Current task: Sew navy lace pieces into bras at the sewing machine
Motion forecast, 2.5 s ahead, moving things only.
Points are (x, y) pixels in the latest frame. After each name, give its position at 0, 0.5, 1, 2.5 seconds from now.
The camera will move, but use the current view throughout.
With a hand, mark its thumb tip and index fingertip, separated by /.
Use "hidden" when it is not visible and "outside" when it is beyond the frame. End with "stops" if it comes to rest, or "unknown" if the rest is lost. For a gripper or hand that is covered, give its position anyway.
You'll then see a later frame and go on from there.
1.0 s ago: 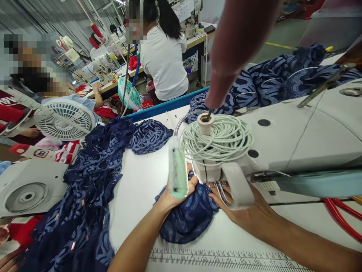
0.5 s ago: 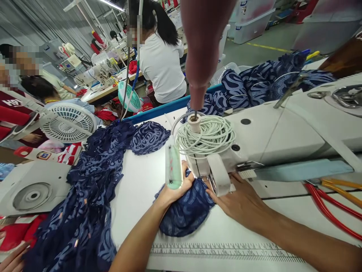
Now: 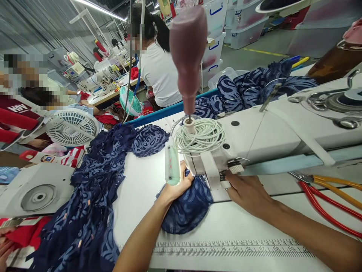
navy lace bra cup: (187, 207) (186, 211) (186, 206) (226, 252)
left hand: (195, 173)/(193, 170) (198, 175)/(199, 174) (193, 173)/(192, 175) (210, 221)/(216, 221)

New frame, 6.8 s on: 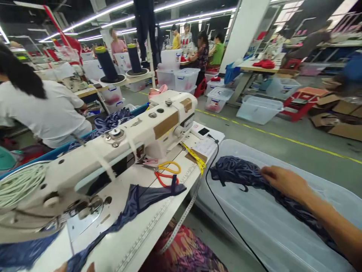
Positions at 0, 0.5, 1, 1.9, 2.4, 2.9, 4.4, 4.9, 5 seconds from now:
navy lace bra band with mesh wings: (84, 262) (76, 265) stops
assembled navy lace bra: (263, 180) (285, 187) outside outside outside outside (324, 183) (277, 174) (277, 174)
right hand: (262, 171)/(259, 175) (276, 185)/(279, 183) unknown

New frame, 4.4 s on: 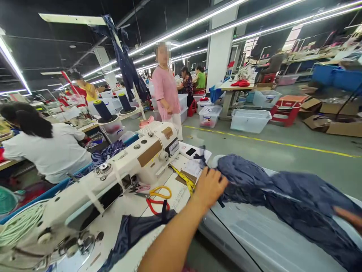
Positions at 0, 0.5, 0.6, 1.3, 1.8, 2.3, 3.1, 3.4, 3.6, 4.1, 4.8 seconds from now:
navy lace bra band with mesh wings: (127, 236) (127, 236) (127, 236) outside outside outside outside outside outside outside outside
assembled navy lace bra: (274, 193) (242, 188) (242, 188) hidden hidden hidden hidden hidden hidden hidden hidden

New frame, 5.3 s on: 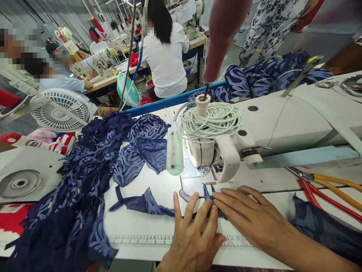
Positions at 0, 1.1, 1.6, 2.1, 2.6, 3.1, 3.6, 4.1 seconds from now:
navy lace bra band with mesh wings: (209, 196) (219, 208) (226, 219) (236, 240) (231, 229) (236, 238) (234, 235) (229, 228)
left hand: (224, 232)/(218, 207) (208, 212)/(212, 218) (229, 225)/(222, 234) (256, 266)/(229, 249) (232, 239)/(228, 242) (240, 250)/(228, 248) (236, 242)/(226, 241) (235, 239)/(226, 242)
right hand: (232, 213)/(213, 202) (231, 211)/(220, 187) (236, 223)/(222, 203) (238, 244)/(221, 207) (228, 234)/(219, 213) (237, 231)/(234, 237) (236, 227)/(236, 235) (227, 229)/(241, 233)

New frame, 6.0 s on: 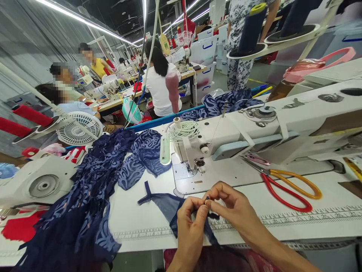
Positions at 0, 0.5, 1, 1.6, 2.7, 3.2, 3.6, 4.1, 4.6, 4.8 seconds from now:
navy lace bra band with mesh wings: (207, 208) (201, 206) (205, 207) (206, 210) (195, 204) (200, 203) (206, 197) (209, 201) (205, 196) (203, 192)
scissors with red and yellow handles: (278, 181) (266, 197) (253, 212) (248, 217) (268, 195) (278, 184) stops
left hand: (206, 203)/(207, 210) (200, 197)/(197, 204) (206, 203)/(204, 207) (208, 207)/(206, 209) (194, 198)/(194, 203) (203, 200)/(203, 198) (194, 203)/(206, 197) (202, 212)/(211, 207) (201, 210)/(209, 202) (200, 207)/(206, 199)

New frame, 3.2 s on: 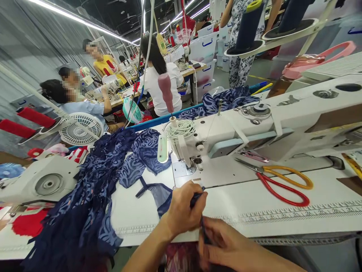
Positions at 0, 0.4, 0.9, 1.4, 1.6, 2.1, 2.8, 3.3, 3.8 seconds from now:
navy lace bra band with mesh wings: (197, 199) (205, 193) (208, 198) (204, 193) (201, 189) (200, 190) (199, 189) (203, 183) (203, 186)
left hand: (200, 196)/(200, 194) (193, 200)/(204, 194) (201, 208)/(209, 204) (200, 206)/(207, 198) (199, 203)/(205, 195) (195, 203)/(202, 194) (194, 202)/(202, 194) (171, 198)/(173, 188) (167, 189)/(166, 178)

